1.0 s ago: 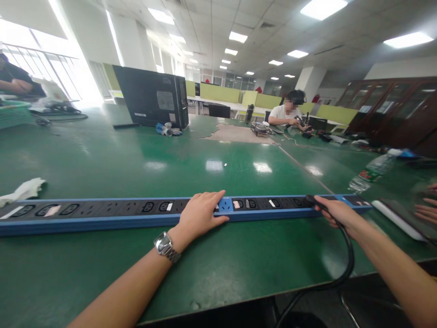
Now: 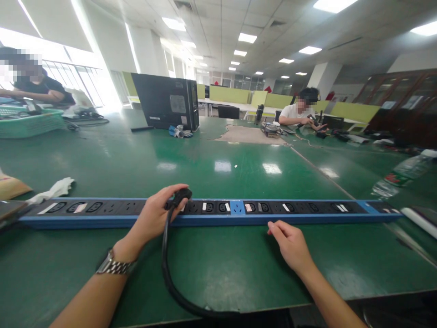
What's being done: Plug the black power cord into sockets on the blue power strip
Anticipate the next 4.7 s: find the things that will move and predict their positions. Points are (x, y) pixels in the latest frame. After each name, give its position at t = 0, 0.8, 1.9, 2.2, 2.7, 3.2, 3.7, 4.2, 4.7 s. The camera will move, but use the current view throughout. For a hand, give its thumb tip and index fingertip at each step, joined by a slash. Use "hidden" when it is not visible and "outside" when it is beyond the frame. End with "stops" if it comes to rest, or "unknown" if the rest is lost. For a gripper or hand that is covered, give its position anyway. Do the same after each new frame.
black power cord: (165, 266) (232, 261) (321, 261) (312, 268) (388, 264) (386, 269) (231, 261) (176, 270) (239, 262)
left hand: (153, 198)/(154, 186) (201, 208)/(203, 197) (198, 221)/(198, 199) (198, 220)/(197, 199) (197, 221)/(197, 199) (198, 220)/(197, 198) (184, 201)/(186, 188) (163, 209)/(165, 200) (207, 207)/(210, 196)
right hand: (237, 225)/(238, 239) (235, 225)/(237, 240) (254, 200)/(257, 217) (248, 202)/(247, 218) (296, 188)/(297, 201) (303, 200)/(306, 213) (211, 209)/(206, 215) (233, 226)/(233, 239) (233, 226)/(235, 239)

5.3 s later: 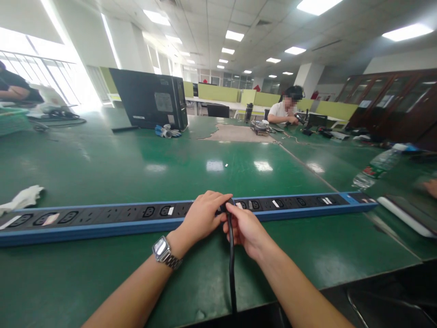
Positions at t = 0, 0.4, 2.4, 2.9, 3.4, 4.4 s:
black power cord: (231, 261) (310, 258) (364, 263) (283, 276) (171, 277) (235, 261)
left hand: (191, 215)/(199, 196) (195, 222)/(195, 200) (195, 221)/(195, 200) (206, 210)/(207, 189) (157, 211)/(157, 202) (197, 212)/(199, 199)
right hand: (193, 202)/(188, 219) (247, 197)/(250, 212) (284, 199)/(292, 211) (213, 215)/(226, 233) (228, 230)/(234, 246) (228, 219)/(230, 236)

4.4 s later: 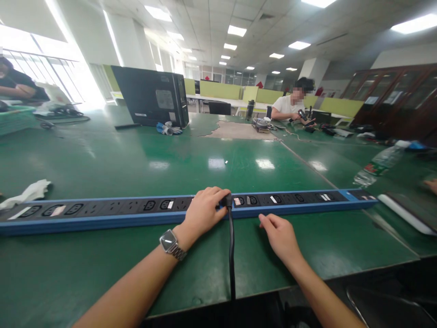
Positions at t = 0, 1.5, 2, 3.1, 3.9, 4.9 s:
black power cord: (231, 253) (295, 258) (365, 252) (229, 251) (164, 267) (235, 252)
left hand: (196, 206)/(198, 194) (193, 218)/(189, 193) (193, 217)/(189, 193) (183, 195)/(186, 180) (150, 214)/(155, 194) (194, 205)/(197, 194)
right hand: (226, 213)/(228, 230) (234, 195)/(239, 209) (291, 193)/(294, 203) (202, 208)/(194, 205) (225, 218)/(226, 230) (223, 209)/(223, 223)

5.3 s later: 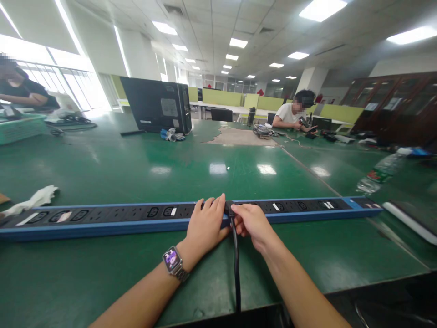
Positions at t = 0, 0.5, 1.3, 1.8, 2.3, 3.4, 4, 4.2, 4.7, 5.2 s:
black power cord: (236, 262) (285, 251) (322, 264) (363, 264) (339, 261) (164, 276) (237, 261) (236, 263) (281, 254) (292, 263)
left hand: (195, 223)/(193, 197) (198, 222)/(197, 200) (198, 220)/(197, 201) (198, 221)/(198, 201) (201, 223)/(198, 196) (153, 215)/(158, 199) (197, 212)/(205, 198) (194, 215)/(203, 195) (193, 230)/(197, 201) (193, 229)/(196, 201)
right hand: (201, 204)/(203, 214) (231, 190)/(230, 204) (263, 187)/(263, 200) (285, 198)/(293, 210) (266, 191)/(268, 206) (223, 236)/(235, 253) (222, 222)/(227, 240) (200, 204)/(199, 223) (231, 193)/(232, 208) (240, 198)/(243, 212)

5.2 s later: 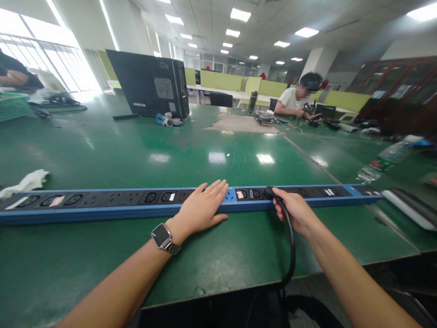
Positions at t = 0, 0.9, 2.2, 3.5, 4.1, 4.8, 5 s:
black power cord: (293, 250) (366, 246) (159, 261) (244, 248) (239, 249) (296, 250) (324, 248)
left hand: (193, 216)/(197, 189) (195, 216)/(198, 188) (154, 200)/(154, 189) (196, 198)/(199, 188) (195, 206)/(195, 186) (197, 210)/(195, 185) (197, 210)/(195, 185)
right hand: (242, 187)/(244, 200) (293, 186)/(298, 198) (235, 218)/(235, 230) (235, 218)/(238, 233) (199, 188)/(197, 201) (237, 190)/(240, 202) (269, 173)/(266, 187)

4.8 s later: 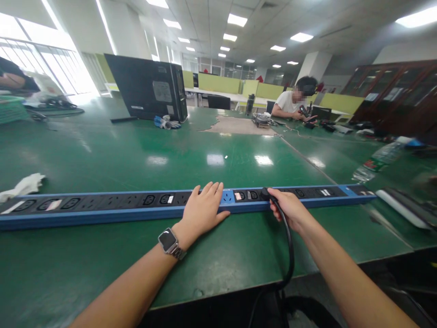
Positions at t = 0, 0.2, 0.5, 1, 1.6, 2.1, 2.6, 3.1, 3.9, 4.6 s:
black power cord: (291, 248) (316, 244) (372, 246) (359, 243) (227, 280) (172, 249) (170, 258) (227, 246) (231, 247) (299, 245)
left hand: (195, 210)/(193, 186) (195, 210)/(193, 186) (194, 210)/(192, 185) (202, 212)/(200, 180) (172, 223)/(184, 214) (145, 194)/(146, 176) (151, 203)/(157, 192) (195, 195)/(198, 184) (197, 194)/(200, 183) (201, 202)/(202, 183)
right hand: (234, 190)/(237, 202) (264, 173)/(261, 186) (292, 181)/(293, 192) (278, 178)/(280, 192) (177, 256)/(179, 245) (199, 230)/(199, 235) (222, 221)/(221, 234) (222, 226)/(222, 240) (216, 207)/(213, 223) (245, 187)/(242, 201)

